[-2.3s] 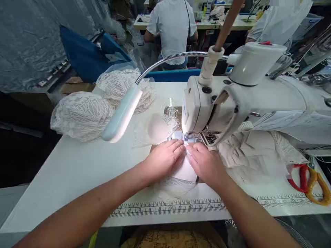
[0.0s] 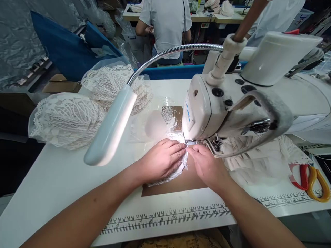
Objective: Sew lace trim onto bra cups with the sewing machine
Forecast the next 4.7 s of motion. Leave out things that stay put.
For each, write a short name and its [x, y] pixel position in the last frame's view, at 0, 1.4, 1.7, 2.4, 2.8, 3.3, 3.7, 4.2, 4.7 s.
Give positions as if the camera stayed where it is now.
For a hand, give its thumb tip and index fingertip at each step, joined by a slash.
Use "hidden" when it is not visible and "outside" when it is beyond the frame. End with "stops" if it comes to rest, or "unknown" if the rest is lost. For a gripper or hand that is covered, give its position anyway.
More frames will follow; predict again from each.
pale pink bra cup with white lace: [171, 162] [171, 145] [169, 139] [169, 141] [170, 139] [169, 138] [167, 138] stops
left hand: [182, 162]/[188, 153] [179, 150]/[183, 143] [178, 162]/[180, 152] [177, 160]/[179, 154] [177, 167]/[186, 154] [181, 162]/[185, 149] [177, 162]/[186, 155] [177, 162]/[186, 158] [178, 163]/[186, 159]
right hand: [198, 156]/[187, 149] [198, 154]/[185, 146] [199, 156]/[185, 148] [201, 161]/[183, 155] [202, 162]/[187, 158] [201, 157]/[187, 147] [202, 162]/[186, 156] [202, 161]/[188, 159] [200, 164]/[186, 161]

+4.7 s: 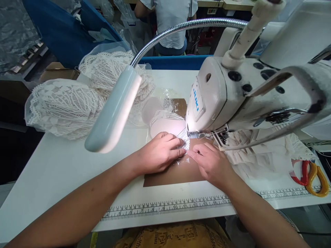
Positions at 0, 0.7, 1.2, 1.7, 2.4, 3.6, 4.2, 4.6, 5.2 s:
pale pink bra cup with white lace: [168, 129] [168, 126] [165, 124] [163, 121] [171, 146] [167, 133] [161, 128] [160, 128] [184, 178]
left hand: [180, 156]/[188, 152] [181, 148]/[188, 141] [180, 142]/[187, 138] [179, 140]/[184, 135] [185, 154]/[189, 144] [180, 147]/[187, 140] [177, 139]/[181, 134] [173, 136]/[177, 130] [177, 181]/[187, 162]
right hand: [202, 157]/[188, 154] [203, 154]/[190, 150] [204, 148]/[190, 139] [203, 152]/[190, 143] [202, 160]/[191, 157] [200, 155]/[189, 148] [200, 150]/[188, 140] [217, 170]/[203, 157] [243, 197]/[227, 182]

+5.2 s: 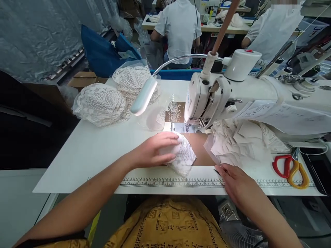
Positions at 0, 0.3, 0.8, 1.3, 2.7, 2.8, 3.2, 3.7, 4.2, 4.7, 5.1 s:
pale pink bra cup with white lace: [178, 153] [174, 152] [170, 159] [170, 165] [174, 164] [172, 164] [192, 168] stops
pale pink bra cup with white lace: [154, 120] [154, 120] [154, 120] [154, 120] [154, 127] [153, 131] [149, 149] [155, 158] [155, 157] stops
black thread snips: [218, 172] [219, 171] [196, 146] [181, 143] hidden hidden hidden [181, 138] [179, 137] [181, 134] [175, 137]
left hand: [174, 156]/[182, 144] [177, 141]/[179, 126] [178, 144]/[178, 146] [179, 148]/[180, 151] [157, 121]/[158, 114] unknown
right hand: [227, 178]/[216, 167] [225, 176]/[220, 170] [197, 150]/[190, 142] [181, 146]/[179, 146] [183, 154]/[179, 154] [181, 161]/[175, 165] [187, 151]/[186, 150] [174, 141]/[175, 144] [171, 142]/[174, 142] [177, 136]/[175, 135] [176, 141]/[175, 139]

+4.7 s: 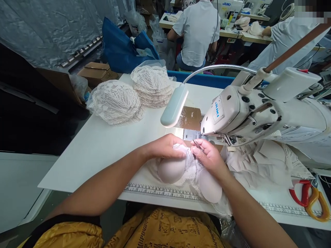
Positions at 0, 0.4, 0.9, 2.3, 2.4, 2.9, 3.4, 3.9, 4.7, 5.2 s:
pale pink bra cup with white lace: [210, 186] [210, 186] [210, 186] [145, 121] [138, 74] [151, 76] stops
pale pink bra cup with white lace: [171, 167] [171, 165] [172, 168] [115, 121] [83, 77] [116, 99] [112, 97] stops
black thread snips: [198, 145] [192, 147] [192, 148] [129, 128] [114, 86] [191, 152] [247, 199] [284, 230] [292, 204] [255, 209]
pale pink cup with loose lace: hidden hidden hidden hidden hidden hidden hidden hidden outside [174, 181]
left hand: [187, 156]/[188, 156] [189, 151]/[188, 152] [192, 154]/[186, 157] [94, 128]/[90, 133] [52, 79]/[54, 81] [123, 105]/[116, 81] [205, 181]/[217, 170] [272, 174]/[297, 157] [309, 182]/outside [184, 149]/[179, 144]
right hand: [194, 147]/[190, 145] [193, 152]/[190, 149] [190, 152]/[189, 151] [150, 121]/[147, 116] [142, 89]/[135, 77] [168, 125]/[156, 116] [228, 197]/[214, 185] [248, 209]/[238, 195] [259, 189]/[253, 173] [237, 197]/[233, 181]

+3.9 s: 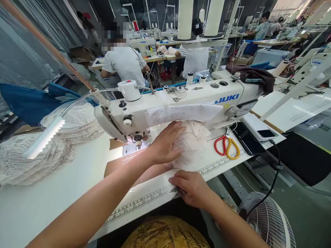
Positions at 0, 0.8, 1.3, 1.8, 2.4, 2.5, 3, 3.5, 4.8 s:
black thread snips: [177, 189] [186, 165] [165, 182] [150, 188] [156, 186] stops
pale pink cup with loose lace: hidden [190, 137] [98, 206] [98, 212] [86, 226] [83, 224] [77, 203] [64, 214] outside
pale pink cup with loose lace: hidden hidden hidden hidden hidden [90, 232] [43, 213] [19, 228] [19, 228]
left hand: [181, 149]/[187, 129] [175, 145]/[182, 139] [102, 170]/[102, 167] [98, 196]/[97, 182] [79, 214]/[81, 219] [60, 224]/[67, 225] [15, 218]/[15, 203] [58, 191]/[67, 199] outside/[47, 214]
right hand: [183, 188]/[168, 181] [190, 165]/[181, 155] [167, 184]/[162, 172] [141, 187]/[134, 184] [102, 185]/[97, 182] [102, 186]/[102, 189] [95, 182]/[100, 186] [56, 199]/[70, 191] outside

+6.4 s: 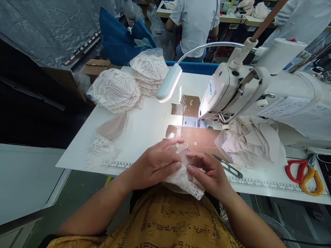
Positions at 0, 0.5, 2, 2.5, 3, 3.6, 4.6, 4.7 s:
pale pink cup with loose lace: [182, 176] [179, 172] [173, 172] [177, 171] [170, 144] [181, 127] [184, 125] [184, 125]
left hand: [179, 169]/[180, 173] [177, 148]/[177, 151] [175, 170]/[177, 165] [183, 161]/[183, 162] [163, 129]/[160, 134] [201, 142]/[195, 143] [193, 128]/[198, 125] [193, 128]/[198, 125]
right hand: [190, 167]/[185, 155] [189, 166]/[189, 169] [179, 166]/[181, 171] [185, 159]/[186, 163] [201, 144]/[198, 143] [206, 136]/[198, 138] [208, 134]/[197, 128] [209, 135]/[197, 130]

